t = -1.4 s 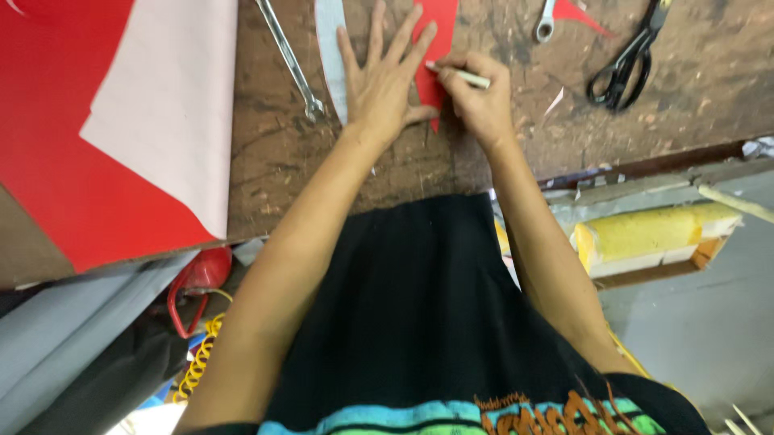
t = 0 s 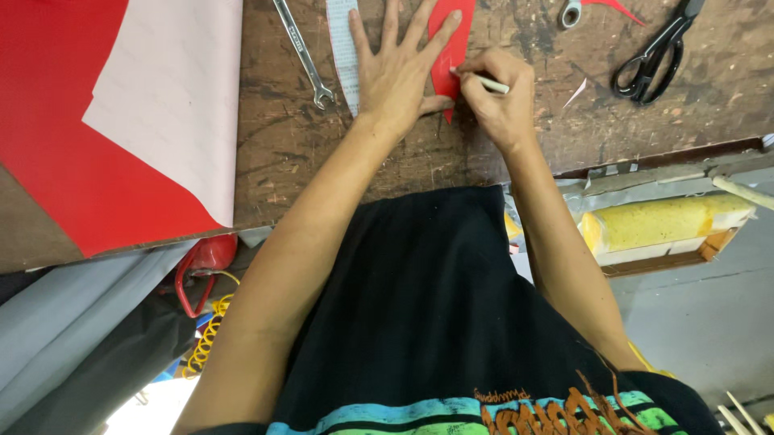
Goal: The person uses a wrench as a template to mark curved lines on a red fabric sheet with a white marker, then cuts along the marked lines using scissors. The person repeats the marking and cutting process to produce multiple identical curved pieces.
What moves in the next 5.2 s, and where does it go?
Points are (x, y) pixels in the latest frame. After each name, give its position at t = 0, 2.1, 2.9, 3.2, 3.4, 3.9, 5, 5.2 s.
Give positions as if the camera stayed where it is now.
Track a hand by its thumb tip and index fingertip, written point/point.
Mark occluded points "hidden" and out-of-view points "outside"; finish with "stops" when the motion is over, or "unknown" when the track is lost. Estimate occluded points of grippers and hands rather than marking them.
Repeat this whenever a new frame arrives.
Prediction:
white marking pencil: (485, 82) (500, 94) (520, 91) (528, 90) (533, 90) (500, 83) (490, 58) (482, 74)
pointed red fabric piece: (450, 51) (455, 43) (455, 35) (456, 37) (456, 30) (455, 49) (452, 57) (456, 46)
left hand: (446, 107)/(456, 9) (445, 58)/outside (445, 99)/outside (447, 102)/outside (447, 104)/outside (445, 101)/(461, 3) (446, 104)/(461, 2) (447, 102)/outside
right hand: (467, 70)/(462, 65) (522, 87)/(498, 73) (467, 105)/(460, 50) (467, 100)/(468, 48) (504, 83)/(504, 51) (479, 68)/(474, 59) (468, 52)/(464, 50) (466, 64)/(459, 60)

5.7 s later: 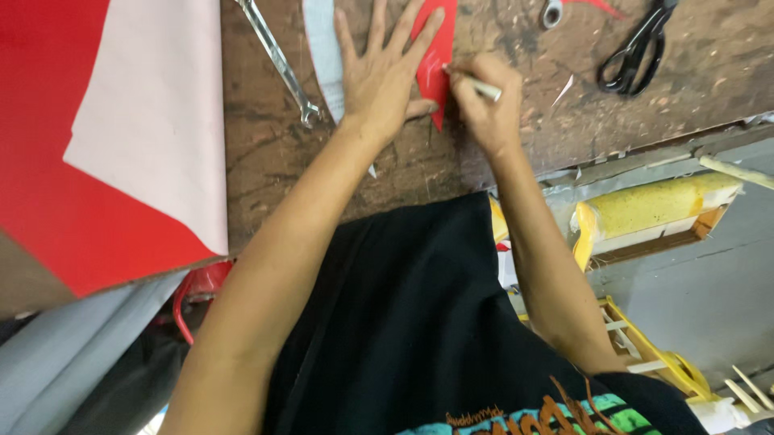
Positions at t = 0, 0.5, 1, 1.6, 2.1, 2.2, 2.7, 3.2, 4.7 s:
white marking pencil: (478, 85) (487, 117) (469, 132) (500, 114) (506, 138) (512, 131) (486, 115) (476, 113) (430, 43)
pointed red fabric piece: (435, 54) (435, 58) (433, 66) (433, 64) (430, 53) (430, 53) outside hidden hidden
blade-shaped paper template: (325, 70) (325, 70) (325, 70) (325, 70) (325, 70) (325, 70) (325, 70) (325, 70) (306, 73)
left hand: (431, 111)/(437, 10) (433, 123)/(435, 11) (429, 121)/(439, 14) (428, 127)/(440, 11) (415, 46)/outside (413, 30)/outside outside outside (292, 59)/(281, 48)
right hand: (454, 77)/(449, 74) (465, 108)/(457, 102) (450, 118)/(446, 110) (482, 106)/(476, 103) (524, 134)/(506, 128) (530, 136)/(516, 126) (479, 117)/(471, 119) (472, 110)/(462, 118) (418, 58)/(409, 63)

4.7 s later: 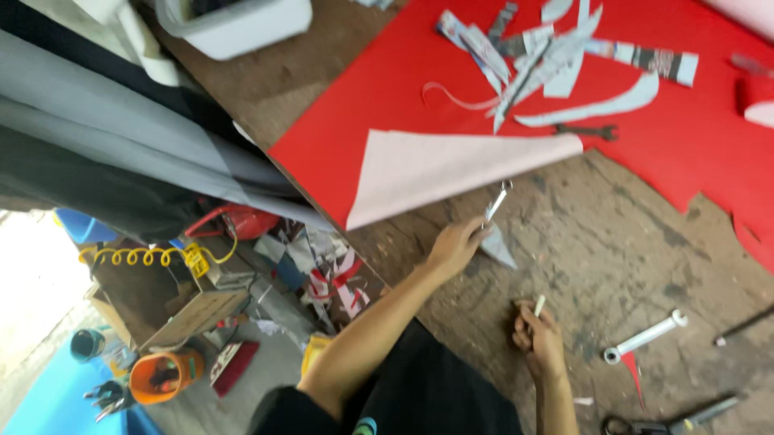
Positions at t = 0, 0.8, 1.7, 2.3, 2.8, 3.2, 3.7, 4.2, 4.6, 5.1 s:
white marking pencil: (538, 309) (507, 284) (472, 313) (612, 424) outside outside outside outside outside (612, 385)
blade-shaped paper template: (496, 247) (363, 120) (451, 295) (556, 341) (618, 371) outside outside outside hidden hidden
left hand: (484, 234)/(484, 226) (354, 100)/(356, 97) (467, 284)/(490, 269) (567, 329)/(575, 320) (634, 359)/(642, 348) outside outside outside outside (551, 407)/(561, 398)
right hand: (525, 307)/(518, 303) (497, 277)/(496, 277) (460, 294)/(469, 294) (608, 406)/(596, 401) (702, 434)/(692, 428) outside outside outside outside (606, 385)/(626, 366)

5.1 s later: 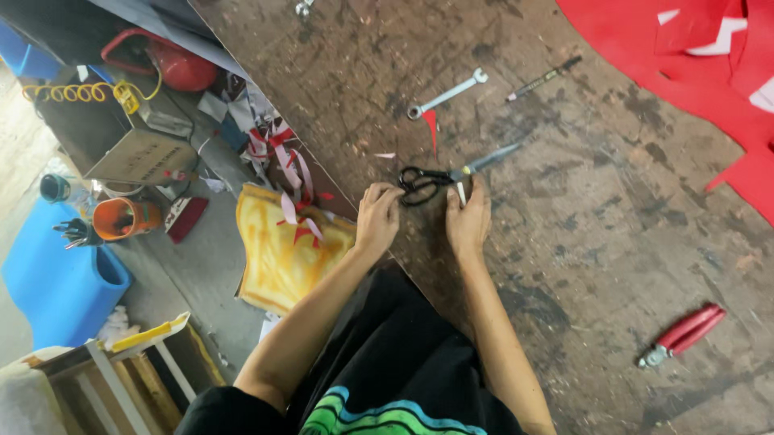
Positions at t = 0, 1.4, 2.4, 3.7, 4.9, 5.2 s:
white marking pencil: (461, 193) (407, 302) (356, 28) (425, 61) (404, 20) (425, 30)
large red fabric sheet: (689, 73) (689, 73) outside outside stops
long silver combination wrench: (304, 7) (304, 7) outside (374, 88) stops
left hand: (395, 204)/(402, 193) (367, 165)/(390, 156) outside outside outside (314, 8)/(333, 9)
right hand: (454, 192)/(477, 177) (402, 297)/(420, 292) (352, 32)/(368, 30) (418, 68)/(435, 55) (401, 31)/(418, 13) (404, 16)/(419, 10)

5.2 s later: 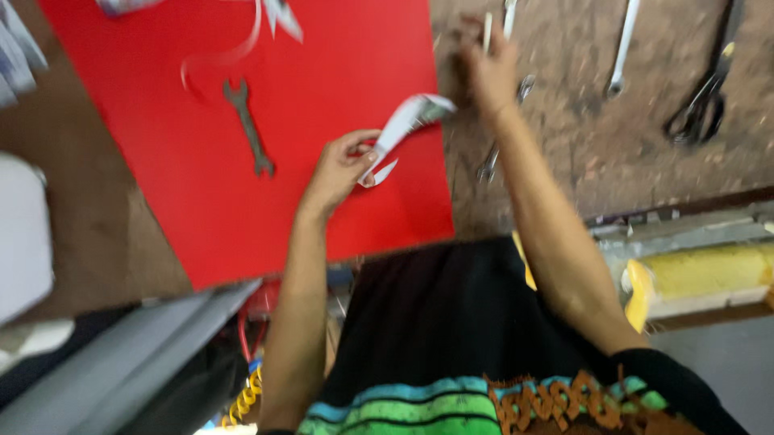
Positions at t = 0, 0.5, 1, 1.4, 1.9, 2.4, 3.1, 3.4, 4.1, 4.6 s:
white marking pencil: (487, 33) (431, 193) (455, 200) (472, 210) (492, 200) (474, 176) (468, 55) (469, 57) (469, 51) (462, 70)
narrow curved paper template: (399, 124) (392, 193) (428, 138) (433, 157) (428, 129) (289, 75) outside stops
left hand: (375, 153)/(382, 131) (357, 175)/(374, 152) (400, 43)/(393, 21) (430, 186)/(415, 136) (440, 187)/(437, 150) (252, 53)/(228, 36) outside (155, 34)/(117, 8) outside outside
right hand: (452, 51)/(452, 28) (414, 213)/(408, 200) (436, 201)/(440, 197) (452, 209)/(459, 202) (479, 201)/(479, 198) (463, 176)/(464, 169) (465, 61)/(470, 48) (468, 59)/(472, 46) (466, 57)/(471, 48) (462, 74)/(466, 62)

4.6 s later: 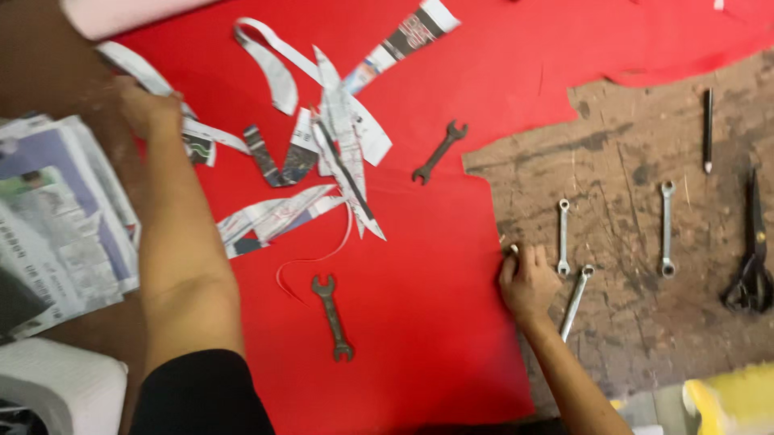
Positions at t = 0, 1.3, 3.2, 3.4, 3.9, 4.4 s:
white marking pencil: (514, 250) (512, 242) (507, 379) (510, 385) (505, 388) hidden
wide curved paper template with writing: (145, 73) (221, 86) (474, 298) (475, 299) (472, 296) (485, 295)
left hand: (179, 84)/(135, 67) (262, 138)/(162, 83) unknown
right hand: (514, 253)/(517, 245) (513, 246)/(516, 238) (492, 384)/(502, 364) (495, 388)/(505, 365) (497, 392)/(502, 361) (496, 370)/(498, 339)

